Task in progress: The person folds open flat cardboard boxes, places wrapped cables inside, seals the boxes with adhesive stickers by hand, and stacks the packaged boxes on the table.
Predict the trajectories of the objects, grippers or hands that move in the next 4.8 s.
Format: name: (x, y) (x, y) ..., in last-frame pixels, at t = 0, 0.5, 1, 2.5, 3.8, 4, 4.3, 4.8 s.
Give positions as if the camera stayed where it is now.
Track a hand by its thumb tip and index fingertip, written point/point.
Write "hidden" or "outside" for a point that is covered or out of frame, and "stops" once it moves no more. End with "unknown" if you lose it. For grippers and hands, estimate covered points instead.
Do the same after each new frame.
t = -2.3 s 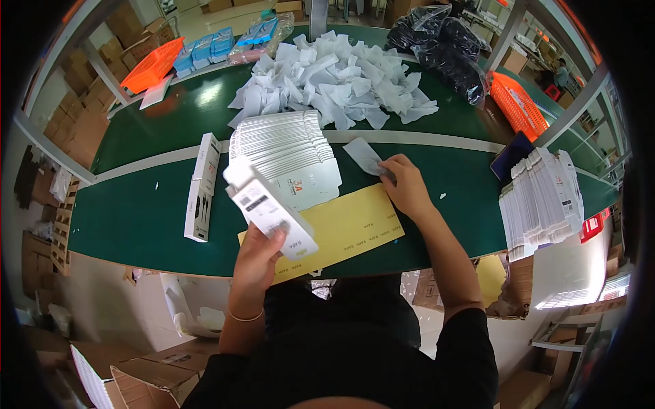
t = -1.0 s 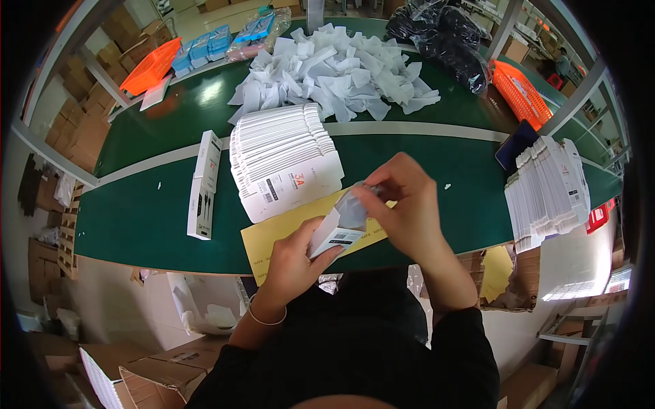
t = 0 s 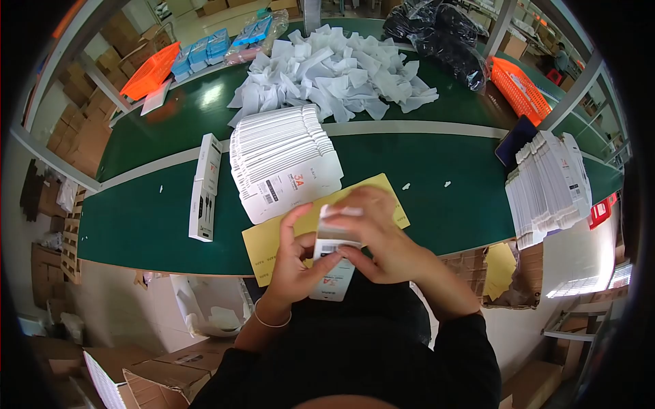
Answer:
white cable box: (334, 256) (323, 258) (326, 268) (326, 257) (325, 270) (325, 270) (323, 257) (160, 183)
small round clear sticker: hidden hidden hidden (370, 215) (336, 225) (339, 227) hidden hidden
left hand: (340, 254)/(313, 208) (316, 236)/(304, 220) (317, 238)/(310, 229) (322, 238)/(323, 218) (328, 254)/(328, 227) (325, 256)/(326, 227) (320, 257)/(311, 219) (152, 178)/(140, 156)
right hand: (344, 244)/(333, 217) (330, 244)/(335, 228) (338, 244)/(339, 233) (375, 212)/(377, 211) (340, 233)/(341, 218) (339, 230)/(342, 210) (332, 223)/(326, 207) (327, 169)/(341, 154)

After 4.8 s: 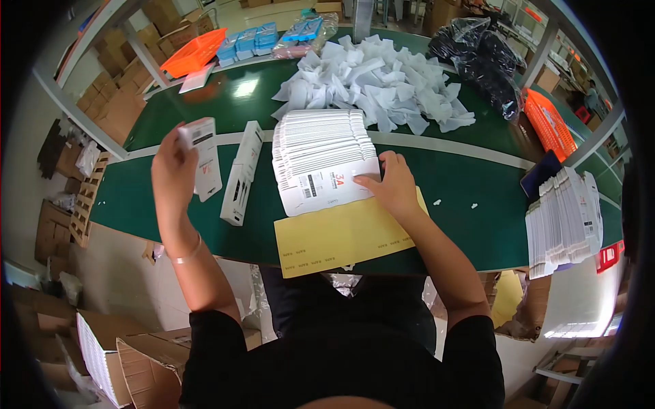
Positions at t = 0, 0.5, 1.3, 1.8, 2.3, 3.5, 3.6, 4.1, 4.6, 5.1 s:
white cable box: (204, 158) (234, 145) stops
white cable box: (330, 184) (330, 183) (327, 191) (359, 236) (359, 226) (351, 251) (352, 256) (367, 250) (347, 233) (307, 181)
left hand: (195, 152)/(186, 128) (239, 137)/(230, 128) (309, 169)/(297, 128) (365, 252)/(390, 211) (366, 243)/(361, 210) (356, 235)/(351, 203) (357, 235)/(353, 203) (375, 232)/(373, 207) (335, 213)/(335, 196) (301, 211)/(299, 187)
right hand: (368, 174)/(383, 162) (366, 180)/(381, 175) (376, 178)/(383, 176) (398, 199)/(401, 196) (377, 220)/(376, 213) (378, 231)/(382, 215) (377, 232)/(379, 221) (377, 221)/(381, 225) (439, 176)/(438, 168) (432, 116)/(435, 84)

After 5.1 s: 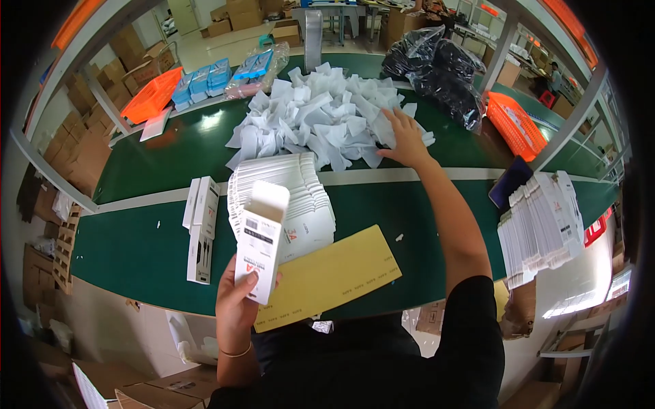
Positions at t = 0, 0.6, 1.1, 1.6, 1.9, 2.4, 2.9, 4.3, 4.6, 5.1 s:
white cable box: (260, 243) (275, 232) (274, 233) (302, 258) (326, 283) (315, 294) (323, 310) (319, 317) (322, 317) (318, 323)
cable in translucent wrapper: hidden hidden hidden (390, 225) (390, 225) (359, 262) (341, 286) hidden hidden hidden
bunch of wrapped cables: (391, 131) (375, 126) (386, 166) (409, 194) stops
left hand: (256, 277)/(252, 251) (267, 264)/(262, 241) (270, 265)/(263, 239) (292, 275)/(289, 248) (318, 286)/(316, 259) (319, 302)/(308, 270) (329, 314)/(320, 279) (311, 290)/(306, 279) (317, 289)/(312, 281) (312, 289)/(308, 276)
right hand: (388, 145)/(387, 112) (361, 136)/(343, 117) (392, 171)/(383, 155) (435, 222)/(434, 201) (411, 236)/(412, 217) (385, 270)/(374, 252) (351, 288)/(336, 276) (330, 292)/(330, 285) (333, 294)/(334, 283) (341, 296)/(338, 285)

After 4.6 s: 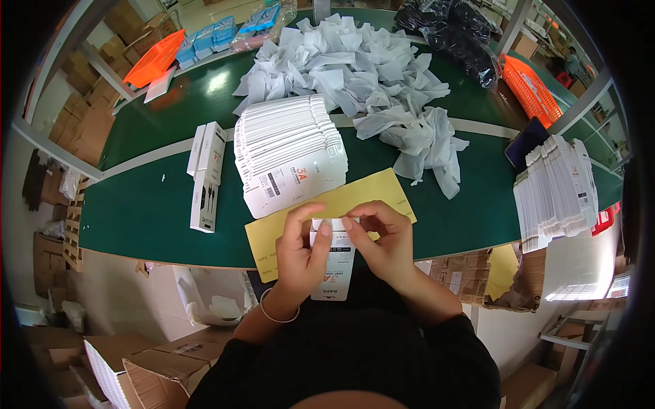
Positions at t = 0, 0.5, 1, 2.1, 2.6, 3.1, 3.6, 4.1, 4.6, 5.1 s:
white cable box: (333, 260) (328, 268) (316, 252) (320, 252) (328, 266) (328, 254) (155, 204) (187, 204) (191, 198) (194, 200)
small round clear sticker: hidden hidden (382, 222) (356, 224) (338, 224) hidden hidden hidden hidden hidden
left hand: (328, 227)/(323, 218) (323, 229)/(318, 215) (317, 230)/(313, 211) (325, 232)/(321, 212) (335, 248)/(335, 223) (328, 258)/(322, 221) (169, 230)/(170, 231) (184, 222)/(182, 202) (175, 202)/(169, 179) (213, 168)/(189, 149)
right hand: (345, 233)/(347, 221) (353, 237)/(350, 223) (388, 217)/(384, 212) (361, 226)/(361, 220) (345, 227)/(349, 213) (339, 218)/(329, 207) (331, 166)/(350, 152) (326, 169)/(348, 158) (338, 161)/(349, 156) (343, 157)/(353, 157)

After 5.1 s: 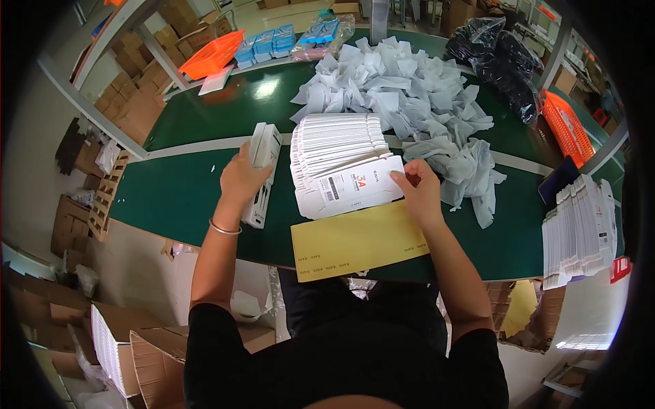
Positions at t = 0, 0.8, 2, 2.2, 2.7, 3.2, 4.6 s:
white cable box: (256, 143) (253, 166) (259, 165) stops
white cable box: (244, 194) (246, 222) stops
white cable box: (351, 186) (360, 214) (379, 264) (381, 272) (370, 269) (370, 262) (376, 255)
white cable box: (259, 199) (261, 222) stops
white cable box: (270, 146) (270, 166) (277, 167) stops
cable in translucent wrapper: (451, 192) (451, 192) (451, 192) (451, 192) (451, 192) (451, 192) (433, 212)
left hand: (268, 167)/(246, 146) (275, 184)/(251, 155) (382, 276)/(375, 246) (380, 280)/(375, 251) (375, 246)/(366, 224) (373, 248)/(370, 226) (378, 265)/(374, 234)
right hand: (393, 176)/(402, 177) (412, 189)/(417, 185) (406, 259)/(406, 252) (412, 258)/(408, 257) (395, 244)/(401, 227) (388, 240)/(386, 234) (441, 216)/(449, 199)

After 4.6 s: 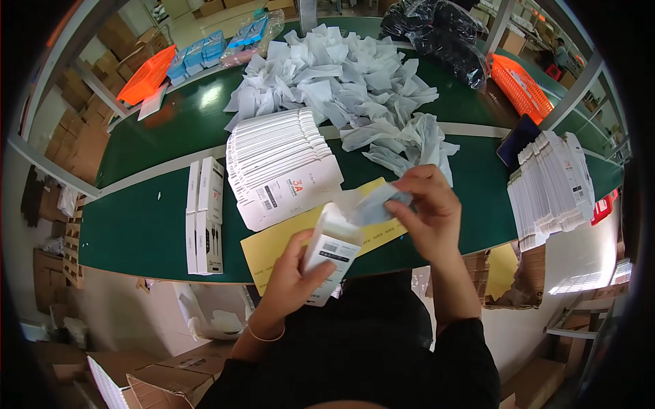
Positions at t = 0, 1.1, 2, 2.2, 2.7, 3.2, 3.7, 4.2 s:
white cable box: (330, 256) (319, 268) (320, 288) (320, 287) (313, 283) (310, 269) (316, 269) (316, 269)
left hand: (331, 268)/(321, 236) (307, 252)/(296, 237) (315, 253)/(313, 248) (317, 253)/(314, 253) (305, 237)/(302, 245) (311, 244)/(303, 229) (321, 248)/(313, 230) (321, 247)/(314, 229)
right hand: (387, 206)/(392, 187) (325, 258)/(329, 245) (335, 259)/(338, 253) (336, 264)/(339, 254) (351, 262)/(351, 247) (369, 237)/(369, 235) stops

